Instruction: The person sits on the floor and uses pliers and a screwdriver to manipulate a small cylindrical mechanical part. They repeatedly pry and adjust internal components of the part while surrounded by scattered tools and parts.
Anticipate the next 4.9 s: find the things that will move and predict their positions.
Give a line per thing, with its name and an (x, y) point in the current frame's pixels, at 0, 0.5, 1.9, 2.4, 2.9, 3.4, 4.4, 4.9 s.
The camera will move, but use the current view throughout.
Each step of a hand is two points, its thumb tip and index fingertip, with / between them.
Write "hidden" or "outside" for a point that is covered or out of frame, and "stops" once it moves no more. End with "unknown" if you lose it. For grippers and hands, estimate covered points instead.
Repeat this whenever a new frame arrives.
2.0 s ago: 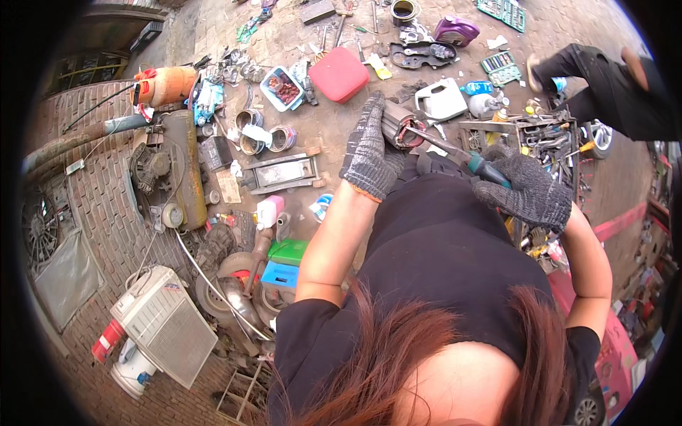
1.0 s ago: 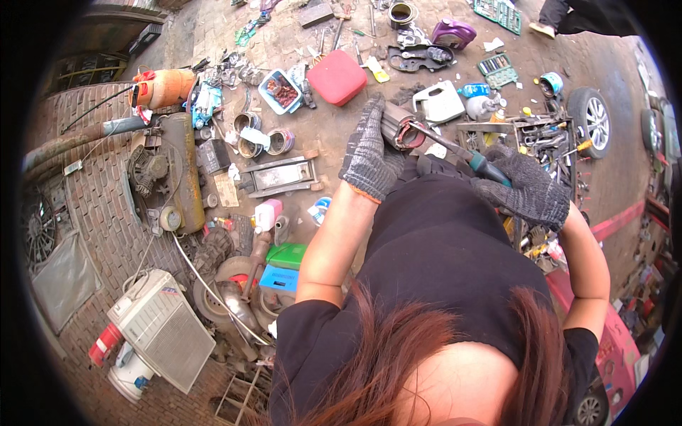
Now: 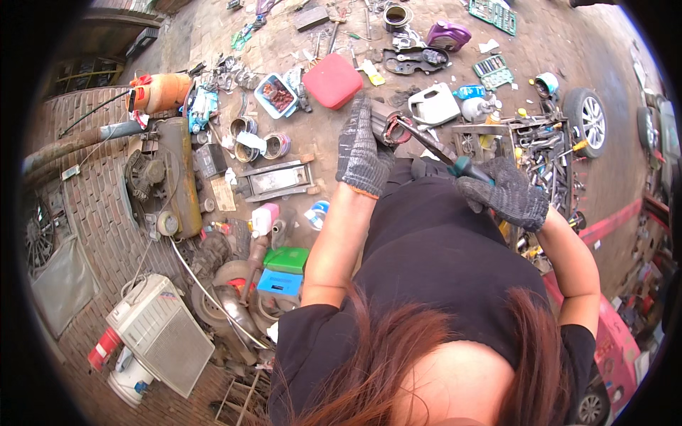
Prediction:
cylindrical motor stator with copper windings: (388, 125) (391, 100) (377, 80) (355, 90) (337, 102) (306, 109) (271, 133) (282, 135)
long-nose pliers with teal handles: (452, 162) (438, 144) (423, 125) (423, 136) (390, 142) (346, 145) (323, 165) (324, 169)
left hand: (359, 95)/(375, 99) (351, 75)/(381, 79) (341, 54)/(356, 58) (332, 71)/(352, 74) (309, 82)/(332, 81) (277, 97)/(290, 91) (244, 124)/(257, 121) (248, 125)/(270, 118)
right hand: (460, 185)/(471, 200) (460, 160)/(462, 192) (433, 162)/(432, 147) (430, 167)/(441, 154) (402, 176)/(412, 175) (363, 156)/(361, 171) (339, 181)/(357, 198) (338, 180)/(349, 197)

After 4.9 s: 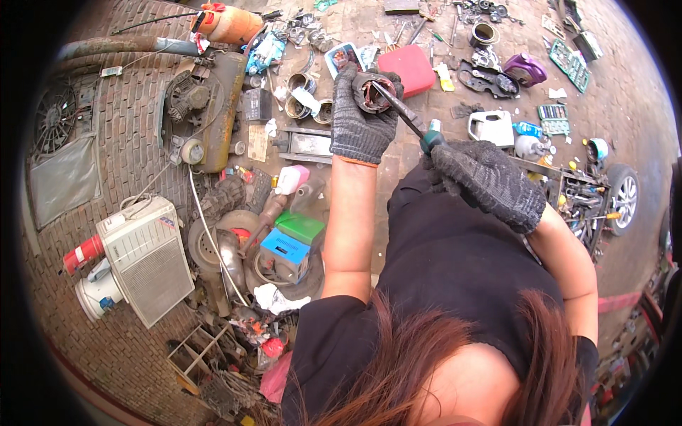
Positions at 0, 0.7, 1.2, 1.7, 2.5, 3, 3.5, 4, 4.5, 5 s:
cylindrical motor stator with copper windings: (374, 92) (375, 82) (370, 84) (370, 86) (376, 77) (376, 68) (377, 66) (395, 68) (412, 83) (425, 79)
long-nose pliers with teal handles: (423, 135) (418, 134) (416, 141) (418, 143) (413, 134) (414, 127) (417, 126) (442, 113) (452, 130) (467, 130)
left hand: (343, 67)/(367, 71) (336, 63)/(357, 61) (337, 64)/(359, 65) (346, 56)/(373, 55) (344, 51)/(369, 50) (340, 49)/(363, 47) (338, 47)/(367, 43) (365, 48)/(383, 50) (395, 63)/(400, 62) (444, 73)/(415, 63)
right hand: (440, 150)/(433, 174) (441, 130)/(421, 159) (439, 149)/(426, 182) (453, 139)/(416, 162) (437, 134)/(412, 171) (443, 119)/(409, 148) (442, 127)/(422, 162) (452, 133)/(460, 163) (453, 159)/(465, 182) (473, 164)/(473, 168)

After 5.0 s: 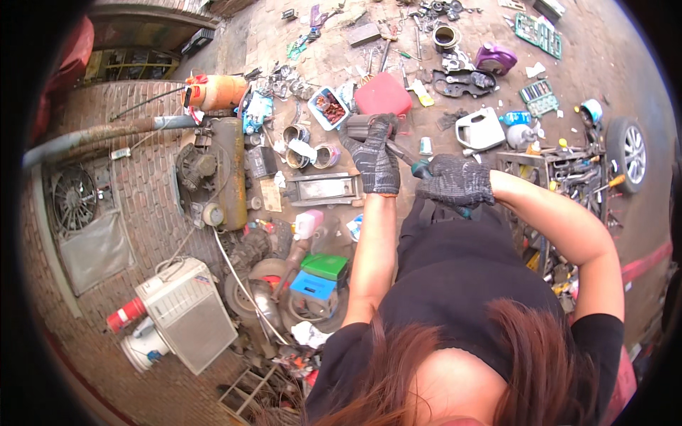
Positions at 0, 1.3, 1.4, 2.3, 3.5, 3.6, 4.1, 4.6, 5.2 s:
cylindrical motor stator with copper windings: (367, 128) (328, 143) (330, 142) (335, 141) (331, 146) stops
long-nose pliers with teal handles: (413, 164) (385, 181) (384, 179) (379, 180) (384, 181) (382, 180) (376, 181) (372, 181) (380, 177)
left hand: (380, 118)/(356, 115) (291, 149)/(315, 130) (288, 148)/(318, 126) (312, 137)/(312, 131) (299, 137)/(314, 131) (300, 137)/(313, 134) (307, 135)/(314, 135) (303, 132)/(313, 131) (306, 130)/(311, 131)
right hand: (423, 194)/(431, 195) (396, 206)/(411, 207) (394, 207)/(411, 211) (383, 201)/(403, 202) (384, 204)/(416, 205) (381, 203)/(415, 206) (372, 200)/(404, 207) (371, 203)/(381, 196) (372, 193)/(408, 202)

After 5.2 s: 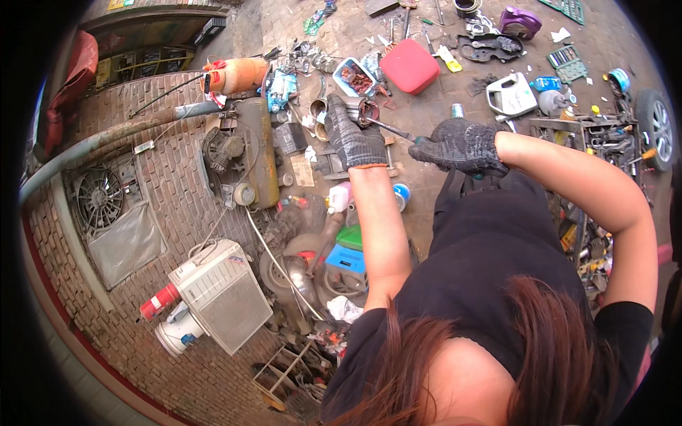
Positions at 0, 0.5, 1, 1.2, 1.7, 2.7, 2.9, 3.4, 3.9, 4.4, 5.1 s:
cylindrical motor stator with copper windings: (361, 112) (363, 114) (362, 115) (362, 115) (358, 113) (360, 96) (362, 95) (371, 100) (374, 94) (365, 89) (372, 92)
long-nose pliers with teal handles: (415, 138) (415, 130) (414, 126) (413, 128) (417, 127) (427, 123) (430, 123) (424, 123) (429, 124) (424, 116) (423, 123)
left hand: (331, 97)/(337, 98) (341, 95)/(338, 101) (341, 97)/(337, 101) (338, 97)/(333, 103) (367, 94)/(338, 103) (328, 90)/(346, 77) (333, 86)/(344, 76) (351, 82)/(347, 80) (351, 75)/(350, 76) (340, 73)/(332, 74) (349, 76)/(345, 77)
right hand: (408, 155)/(446, 164) (414, 148)/(445, 146) (415, 147)/(437, 141) (415, 147)/(433, 143) (418, 148)/(437, 142) (447, 158)/(456, 154) (453, 159)/(456, 150) (447, 157)/(457, 148) (446, 159)/(451, 155) (437, 152)/(449, 150) (438, 164)/(447, 157)

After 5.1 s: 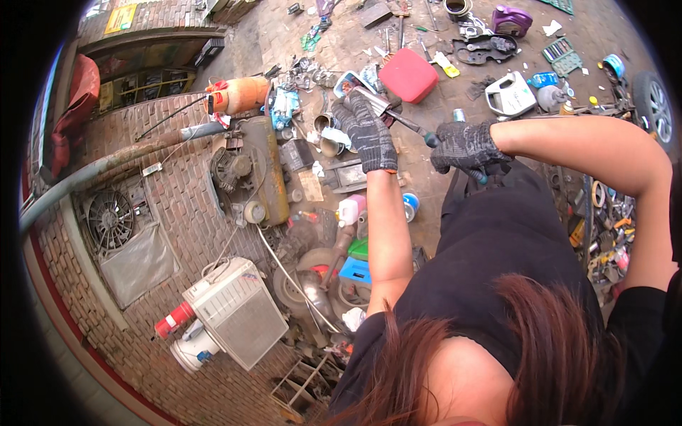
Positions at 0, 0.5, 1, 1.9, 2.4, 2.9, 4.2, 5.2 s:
cylindrical motor stator with copper windings: (373, 106) (385, 115) (357, 105) (368, 106) (384, 145) (385, 100) (291, 23) outside
long-nose pliers with teal handles: (424, 134) (436, 144) (427, 132) (438, 130) (476, 123) (379, 191) outside outside
left hand: (349, 93)/(346, 94) (357, 102)/(359, 102) (319, 97)/(356, 84) (336, 100)/(366, 84) (361, 130)/(372, 127) (411, 101)/(373, 86) (273, 30)/(285, 26) outside
right hand: (441, 173)/(450, 165) (452, 178)/(459, 171) (441, 163)/(441, 154) (453, 158)/(452, 159) (490, 154)/(489, 148) (403, 208)/(381, 194) outside outside

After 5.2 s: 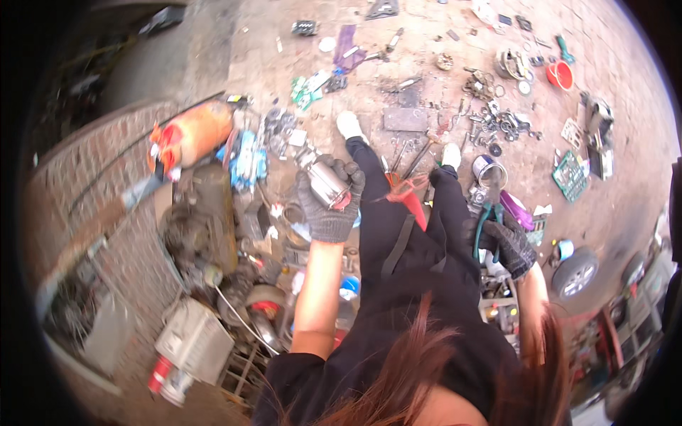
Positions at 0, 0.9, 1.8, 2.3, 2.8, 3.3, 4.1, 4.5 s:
cylindrical motor stator with copper windings: (327, 185) (345, 121) (385, 127) (393, 134) (391, 125) (389, 126) (389, 125) (382, 121)
long-nose pliers with teal handles: (492, 204) (448, 101) (403, 189) (398, 172) (394, 175) (396, 179) (403, 174) (399, 168)
left hand: (297, 173)/(330, 163) (333, 106)/(343, 109) (363, 117)/(389, 117) (370, 124)/(394, 120) (367, 119)/(393, 111) (367, 120)/(388, 112) (371, 116)/(389, 115) (359, 116)/(379, 107)
right hand: (488, 223)/(483, 212) (447, 116)/(446, 111) (407, 204)/(404, 197) (408, 189)/(408, 186) (399, 194)/(394, 192) (404, 195)/(402, 196) (411, 187)/(411, 186) (401, 183)/(401, 181)

